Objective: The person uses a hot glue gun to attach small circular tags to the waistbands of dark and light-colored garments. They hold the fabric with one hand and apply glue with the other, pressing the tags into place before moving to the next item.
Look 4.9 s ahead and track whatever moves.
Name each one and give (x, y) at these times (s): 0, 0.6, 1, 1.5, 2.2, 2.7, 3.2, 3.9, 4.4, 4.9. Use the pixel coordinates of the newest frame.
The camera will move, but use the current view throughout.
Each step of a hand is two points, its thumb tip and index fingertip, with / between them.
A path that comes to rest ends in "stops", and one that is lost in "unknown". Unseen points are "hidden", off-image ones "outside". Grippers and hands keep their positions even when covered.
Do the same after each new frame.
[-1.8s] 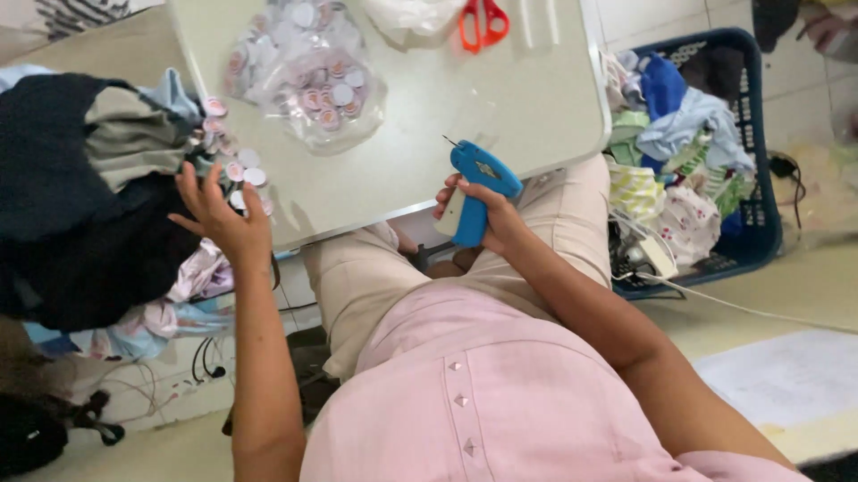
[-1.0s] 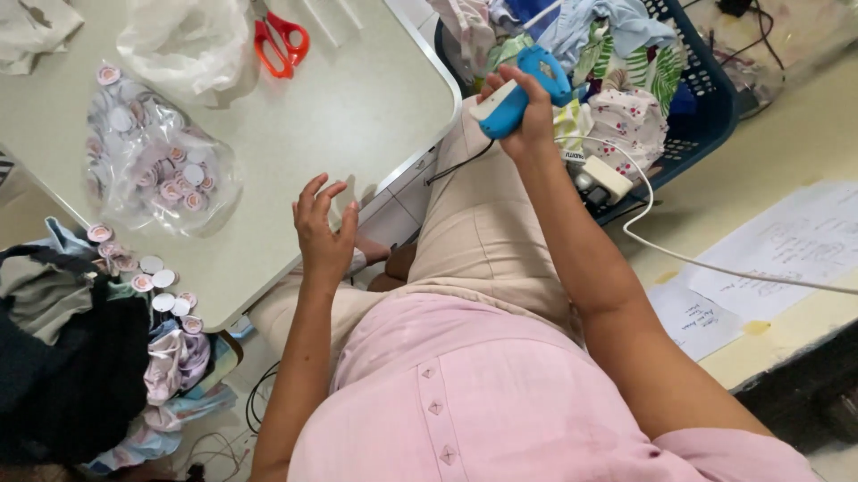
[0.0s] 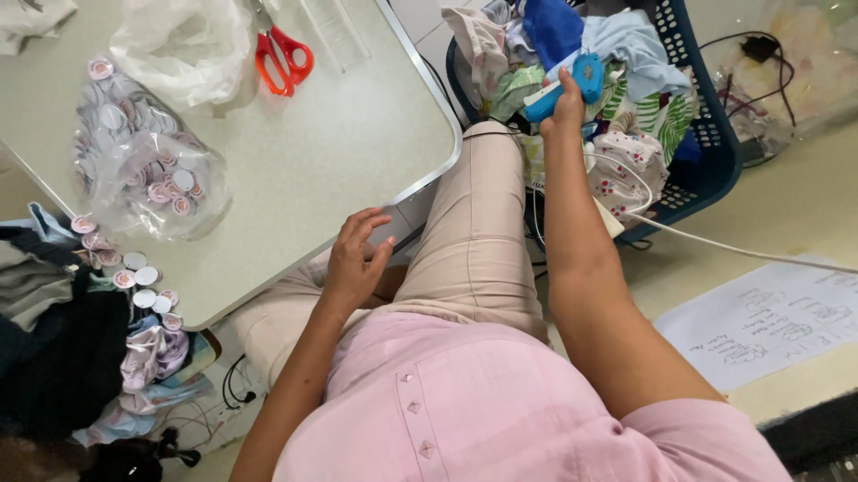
blue tagging gun: (568, 86) (437, 272) (418, 230) (364, 228) (320, 260) (349, 215) (335, 235) (331, 206) (326, 237) (331, 202)
light blue underwear: (626, 48) (385, 188) (298, 209) (257, 236) (210, 283) (194, 285) (210, 267) (225, 272) (248, 255) (277, 234)
left hand: (389, 240)/(391, 221) (346, 179)/(360, 150) (239, 239)/(234, 220) (167, 302)/(165, 285) (156, 316)/(161, 296) (161, 314)/(165, 299) (165, 290)/(165, 272) (184, 299)/(184, 284) (160, 320)/(159, 297) (229, 288)/(224, 270)
right hand: (563, 68)/(565, 66) (427, 304)/(388, 271) (409, 242)/(379, 214) (350, 231)/(321, 205) (314, 268)/(290, 255) (340, 221)/(312, 208) (318, 243)/(316, 234) (308, 225)/(308, 208) (307, 254)/(308, 238) (303, 233)/(307, 202)

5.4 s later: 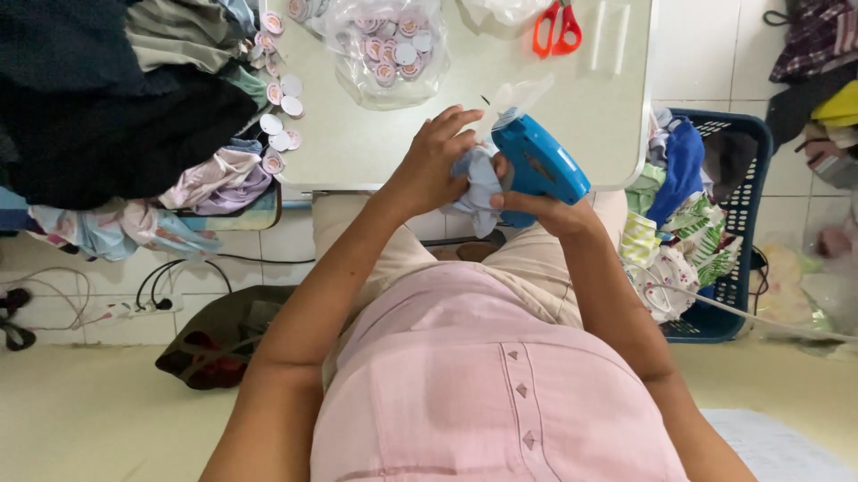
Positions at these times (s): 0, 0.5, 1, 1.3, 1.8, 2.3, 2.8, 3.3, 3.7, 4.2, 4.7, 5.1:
blue tagging gun: (536, 163) (513, 179) (590, 126) (644, 126) (626, 141) (592, 147) (562, 146) (600, 141) (604, 131) (586, 128) (525, 204) (523, 218)
light blue underwear: (476, 187) (429, 138) (452, 138) (490, 130) (494, 137) (457, 148) (465, 153) (470, 148) (475, 143) (482, 141) (487, 134) (487, 134)
left hand: (461, 173)/(476, 144) (425, 130)/(423, 131) (443, 172)/(433, 158) (438, 164)/(432, 154) (446, 135)/(445, 142) (443, 137)/(441, 148) (448, 152)/(449, 148) (424, 141)/(432, 127) (427, 138)/(436, 141) (432, 157)/(433, 143) (411, 67)/(414, 39) (404, 61)/(402, 39)
right hand: (486, 202)/(497, 175) (487, 208)/(473, 183) (542, 142)/(553, 122) (581, 122)/(608, 112) (570, 138)/(594, 130) (541, 164)/(554, 146) (507, 180)/(518, 160) (543, 151)/(559, 141) (544, 143)/(565, 133) (548, 139)/(566, 112) (496, 211)/(499, 197) (493, 223)/(496, 217)

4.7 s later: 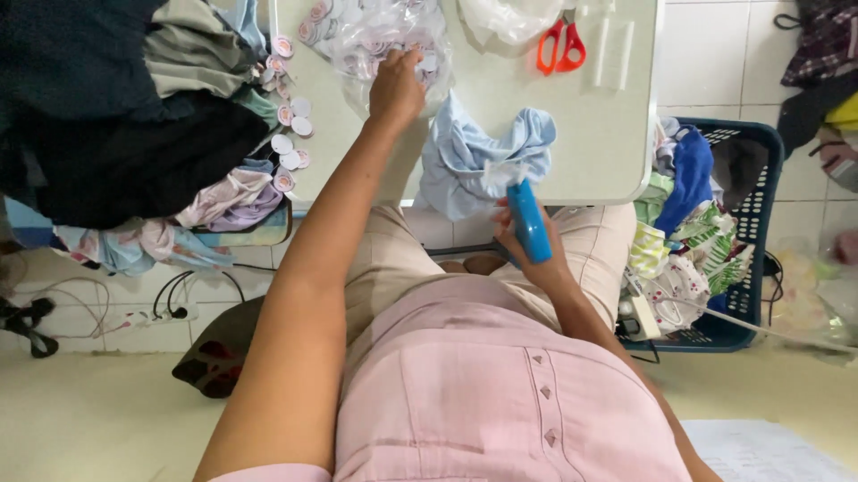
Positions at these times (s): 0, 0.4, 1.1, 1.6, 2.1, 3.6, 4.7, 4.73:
blue tagging gun: (528, 221) (527, 234) (487, 255) (489, 254) (502, 251) (560, 225) stops
light blue underwear: (480, 158) (480, 158) (480, 158) (480, 158) (480, 158) (467, 183) (471, 177) (472, 177)
small round paper tag: hidden (408, 72) (434, 160) (459, 192) (472, 196) (547, 171) (560, 173) (564, 168)
left hand: (416, 85)/(419, 57) (410, 79)/(408, 58) (424, 137)/(449, 149) (457, 167)/(488, 185) (475, 174)/(505, 190) (466, 185)/(448, 175) (466, 187)/(457, 164) (469, 189)/(460, 166)
right hand: (500, 228)/(503, 214) (497, 239)/(500, 233) (455, 258)/(460, 248) (458, 254)/(461, 246) (472, 252)/(474, 244) (509, 221)/(520, 212) (503, 222)/(512, 210) (504, 214)/(515, 208)

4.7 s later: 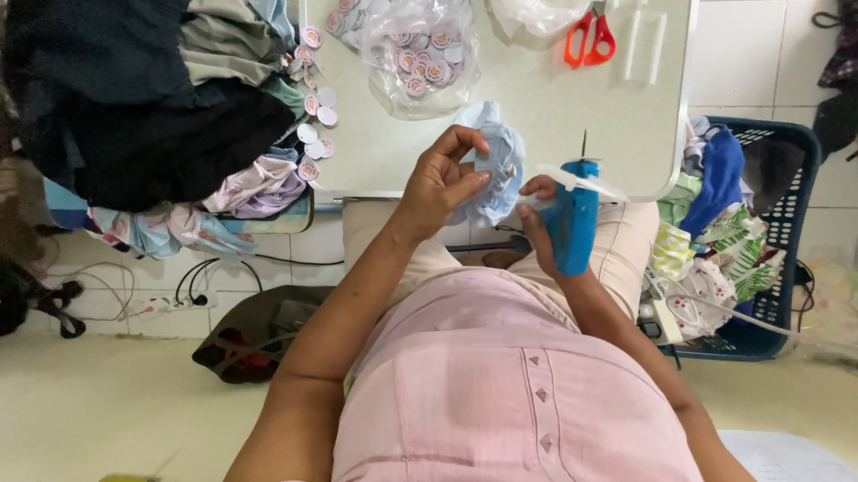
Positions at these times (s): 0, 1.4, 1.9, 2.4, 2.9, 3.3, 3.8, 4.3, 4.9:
blue tagging gun: (574, 217) (580, 195) (590, 205) (538, 250) (532, 249) (530, 248) (577, 204) (584, 188) (580, 194)
light blue underwear: (489, 166) (482, 186) (478, 193) stops
left hand: (485, 178)/(478, 154) (500, 195)/(512, 193) (498, 183)/(502, 186) (491, 175)/(499, 178) (493, 178)/(502, 179) (495, 185)/(500, 177) (510, 193)/(514, 188) (509, 199)/(512, 192) (505, 183)/(508, 180)
right hand: (520, 206)/(532, 200) (526, 192)/(533, 190) (534, 201)/(544, 199) (500, 247)/(508, 242) (497, 246)/(504, 243) (496, 247)/(503, 243) (522, 204)/(534, 197) (525, 185)/(541, 181) (519, 192)/(533, 187)

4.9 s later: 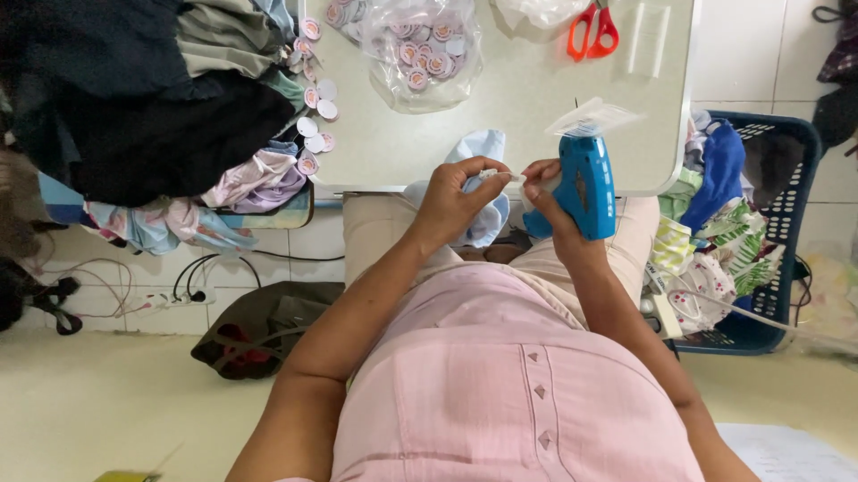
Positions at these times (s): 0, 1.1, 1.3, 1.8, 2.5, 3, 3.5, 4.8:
blue tagging gun: (585, 187) (572, 182) (578, 178) (578, 180) (549, 240) (533, 251) (531, 247) (524, 247)
left hand: (509, 176)/(512, 173) (512, 202)/(504, 198) (518, 203)/(514, 191) (519, 194)/(520, 188) (498, 175)/(502, 165) (497, 178)/(502, 169) (496, 182)/(501, 172) (500, 182)/(507, 175)
right hand: (523, 185)/(538, 180) (511, 194)/(526, 184) (521, 187)/(535, 181) (518, 190)/(533, 182) (508, 251)/(518, 216) (498, 274)/(519, 185) (501, 275)/(522, 185) (490, 285)/(514, 176)

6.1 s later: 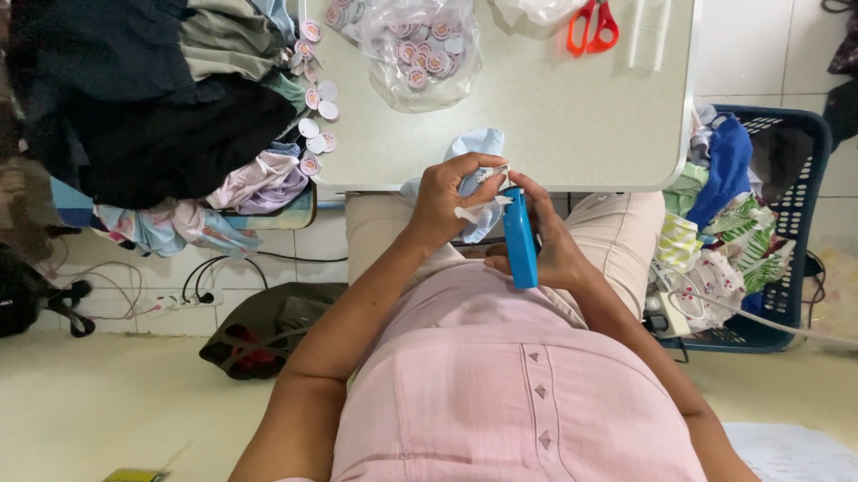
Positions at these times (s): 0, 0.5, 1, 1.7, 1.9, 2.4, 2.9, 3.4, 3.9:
blue tagging gun: (517, 237) (529, 235) (544, 217) (551, 221) (551, 222) (554, 224) (555, 218) (548, 224) (547, 225)
small round paper tag: (509, 186) (525, 182) (520, 167) (519, 184) (520, 186) (521, 190) (524, 180) (514, 186) (514, 190)
left hand: (500, 178)/(508, 166) (509, 185)/(523, 179) (504, 175)/(518, 168) (516, 184)/(520, 172) (517, 188)/(521, 173) (502, 176)/(522, 175) (516, 192)/(523, 180) (507, 185)/(509, 174) (517, 191)/(520, 176)
right hand: (489, 264)/(514, 165) (498, 260)/(529, 168) (504, 251)/(535, 167) (548, 228)/(515, 223) (546, 230)/(510, 224) (549, 233)/(516, 233) (549, 227)/(518, 222) (538, 233)/(510, 226) (521, 232)/(511, 219)

